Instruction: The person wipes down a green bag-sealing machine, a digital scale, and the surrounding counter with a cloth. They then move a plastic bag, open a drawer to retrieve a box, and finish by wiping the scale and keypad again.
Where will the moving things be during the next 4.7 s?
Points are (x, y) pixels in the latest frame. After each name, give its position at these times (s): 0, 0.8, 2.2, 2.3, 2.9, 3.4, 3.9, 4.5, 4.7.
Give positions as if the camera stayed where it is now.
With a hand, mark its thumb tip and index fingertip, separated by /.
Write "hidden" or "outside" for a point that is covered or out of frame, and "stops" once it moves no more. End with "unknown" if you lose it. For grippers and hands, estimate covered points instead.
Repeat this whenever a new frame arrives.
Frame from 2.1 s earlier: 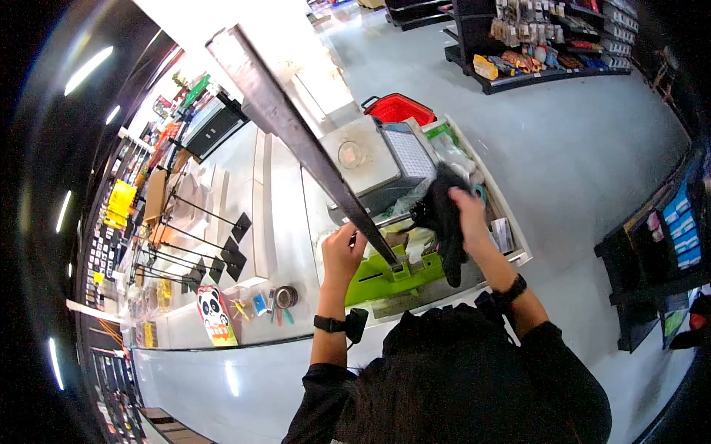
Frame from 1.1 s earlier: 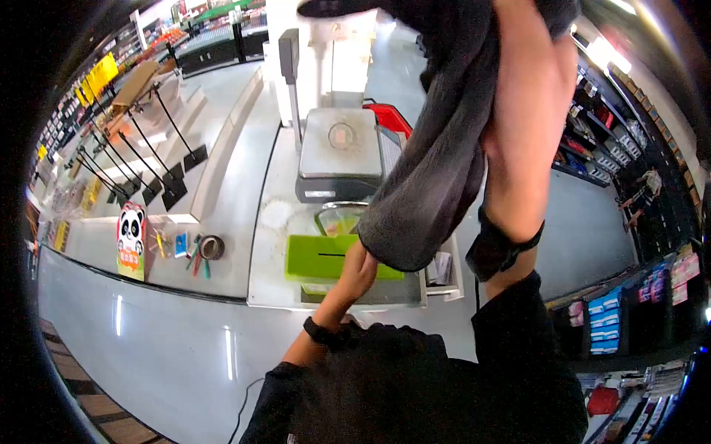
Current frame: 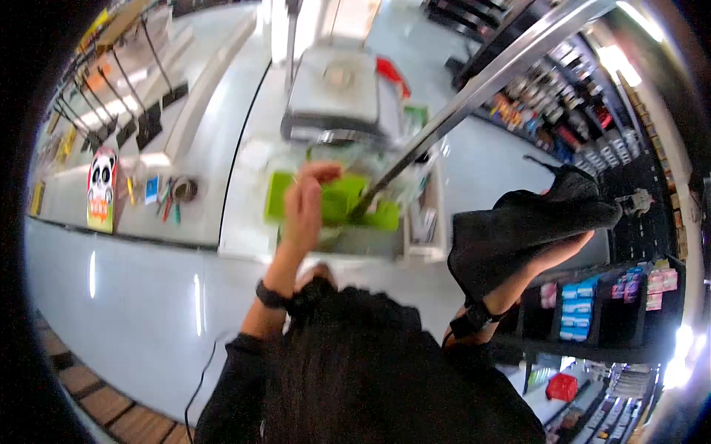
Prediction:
dark gray cleaning cloth: (528, 225) (255, 213) (294, 226) (292, 203) (276, 237) (283, 248) (288, 264) (288, 261) (283, 257)
left hand: (303, 157)/(325, 155) (257, 204)/(257, 167) (281, 207)/(286, 198) (280, 208)/(283, 199) (281, 196)/(290, 183) (276, 214)/(281, 193) (279, 242)/(283, 221) (276, 237)/(278, 220) (278, 213)/(281, 195)
right hand: (589, 217)/(576, 180) (269, 216)/(268, 187) (295, 244)/(288, 249) (295, 246)/(291, 254) (290, 230)/(282, 236) (293, 247)/(288, 254) (295, 277)/(289, 282) (294, 261)/(286, 269) (289, 239)/(280, 247)

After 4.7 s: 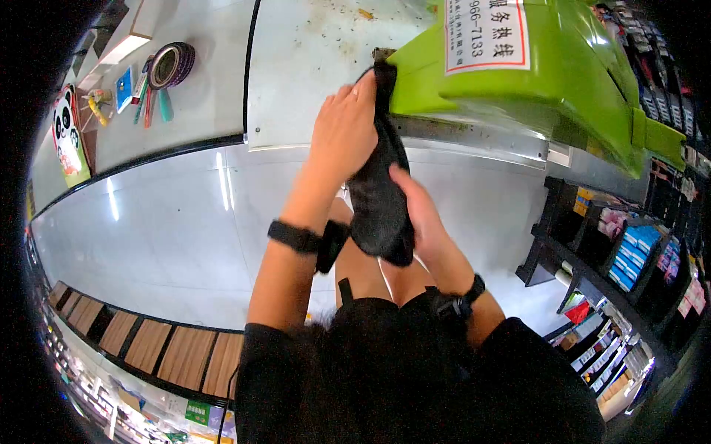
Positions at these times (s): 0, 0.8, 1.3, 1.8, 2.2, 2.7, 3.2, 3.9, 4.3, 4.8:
dark gray cleaning cloth: (379, 183) (348, 200) (364, 146) (368, 140) (368, 141) (372, 150) (376, 168) (392, 177) (387, 206) (409, 215)
left hand: (362, 100)/(369, 65) (298, 131)/(291, 122) (357, 104)/(376, 78) (359, 115)/(378, 83) (357, 126)/(378, 80) (363, 135)/(379, 95) (366, 143)/(378, 108) (344, 140)/(344, 117) (340, 164)/(359, 142) (413, 223)/(413, 212)
right hand: (390, 149)/(368, 162) (396, 203)/(376, 188) (385, 150)/(372, 145) (384, 153)/(369, 139) (382, 162)/(365, 145) (382, 154)/(371, 138) (385, 186)/(378, 169) (415, 193)/(411, 189) (411, 205)/(398, 195) (419, 222)/(416, 197)

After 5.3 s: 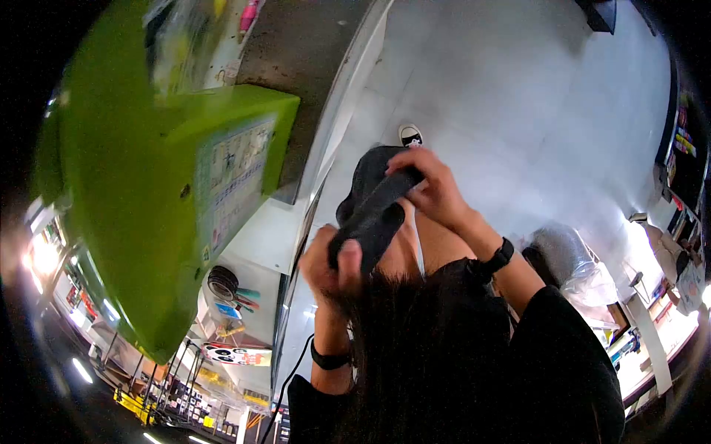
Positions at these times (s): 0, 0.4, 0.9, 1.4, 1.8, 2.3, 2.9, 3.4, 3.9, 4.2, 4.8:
dark gray cleaning cloth: (372, 203) (343, 167) (288, 193) (286, 189) (305, 145) (305, 159) (301, 219) (304, 185) (288, 198) (277, 199) (300, 178)
left hand: (340, 238)/(334, 244) (315, 193)/(300, 202) (270, 207)/(263, 224) (277, 208)/(273, 221) (285, 181)/(280, 205) (288, 193)/(281, 218) (269, 235)/(275, 245) (287, 210)/(275, 223) (273, 202)/(251, 212) (273, 202)/(260, 210) (282, 205)/(271, 216)
right hand: (408, 184)/(397, 165) (376, 114)/(385, 100) (293, 158)/(303, 152) (288, 171)/(299, 164) (310, 87)/(324, 78) (310, 107)/(322, 96) (309, 195)/(320, 183) (304, 135)/(322, 119) (293, 142)/(311, 132) (282, 171)/(296, 159) (302, 139)/(317, 124)

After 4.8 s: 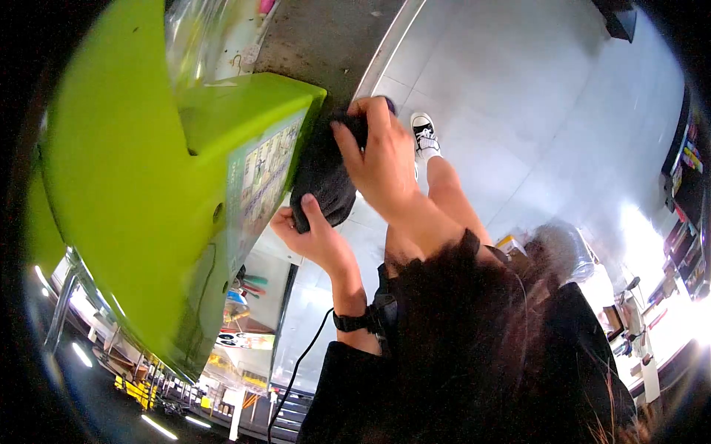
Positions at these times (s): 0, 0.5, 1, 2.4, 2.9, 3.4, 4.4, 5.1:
dark gray cleaning cloth: (325, 170) (218, 237) (273, 152) (238, 369) (170, 365) (193, 368) (108, 295) (193, 306)
left hand: (303, 195)/(290, 206) (236, 285)/(235, 298) (237, 270)/(238, 292) (251, 367)/(237, 385) (148, 342)/(145, 368) (149, 344)/(143, 368) (158, 337)/(149, 362) (84, 231)/(64, 259)
right hand: (333, 131)/(351, 117) (194, 191)/(209, 167) (173, 334)/(153, 338) (126, 166)/(98, 138) (93, 298)/(61, 281) (85, 252)/(80, 198) unknown

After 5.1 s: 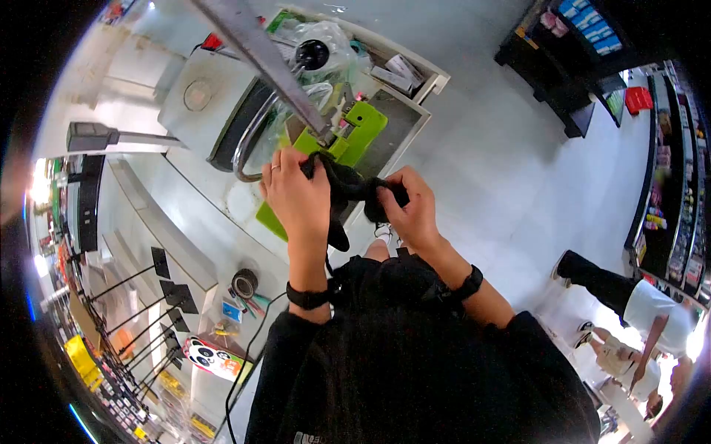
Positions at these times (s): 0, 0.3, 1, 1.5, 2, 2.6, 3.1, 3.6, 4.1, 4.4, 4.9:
dark gray cleaning cloth: (347, 191) (349, 188) (419, 198) (401, 135) (395, 137) (396, 130) (388, 140) (395, 114) (407, 133) (387, 140) (388, 130)
left hand: (318, 161)/(304, 161) (309, 158)/(295, 159) (394, 211)/(385, 205) (390, 154)/(387, 145) (395, 134)/(382, 130) (389, 125)/(376, 122) (378, 174)/(364, 159) (389, 121)/(376, 112) (404, 151)/(381, 142) (369, 163)/(348, 162) (367, 151)/(347, 156)
right hand: (381, 187)/(388, 182) (383, 184)/(391, 179) (451, 180)/(452, 177) (396, 117)/(397, 114) (382, 117)/(382, 110) (372, 105)/(370, 101) (355, 149)/(353, 144) (376, 95)/(374, 93) (387, 123)/(382, 121) (352, 146)/(348, 144) (353, 147)/(344, 146)

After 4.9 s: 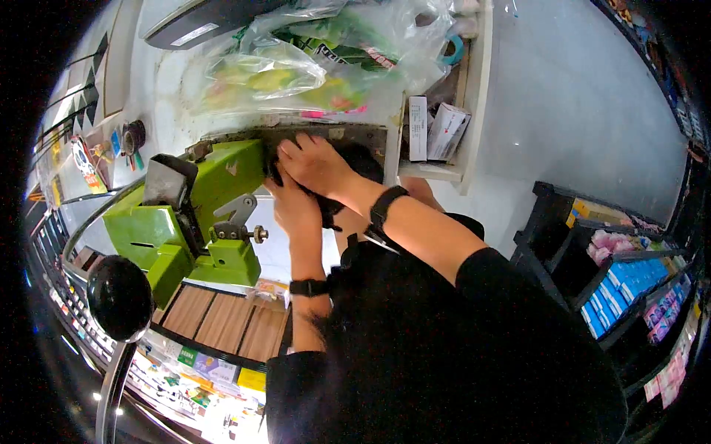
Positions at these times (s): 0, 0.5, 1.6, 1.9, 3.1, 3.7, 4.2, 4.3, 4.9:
dark gray cleaning cloth: (339, 178) (340, 170) (337, 154) (359, 183) (331, 154) (327, 167) (337, 170) (327, 162) (332, 156)
left hand: (299, 171)/(278, 152) (300, 159)/(276, 139) (295, 155)/(276, 138) (334, 190)/(314, 164) (293, 185)/(274, 170) (297, 202)/(278, 187) (294, 166)/(272, 153) (293, 164)/(272, 154) (304, 154)/(283, 138)
right hand: (287, 158)/(283, 145) (286, 148)/(283, 139) (283, 139)/(282, 132) (331, 167)/(327, 155) (273, 174)/(274, 167) (277, 193)/(281, 187) (282, 156)/(274, 143) (280, 156)/(273, 143) (290, 148)/(285, 139)

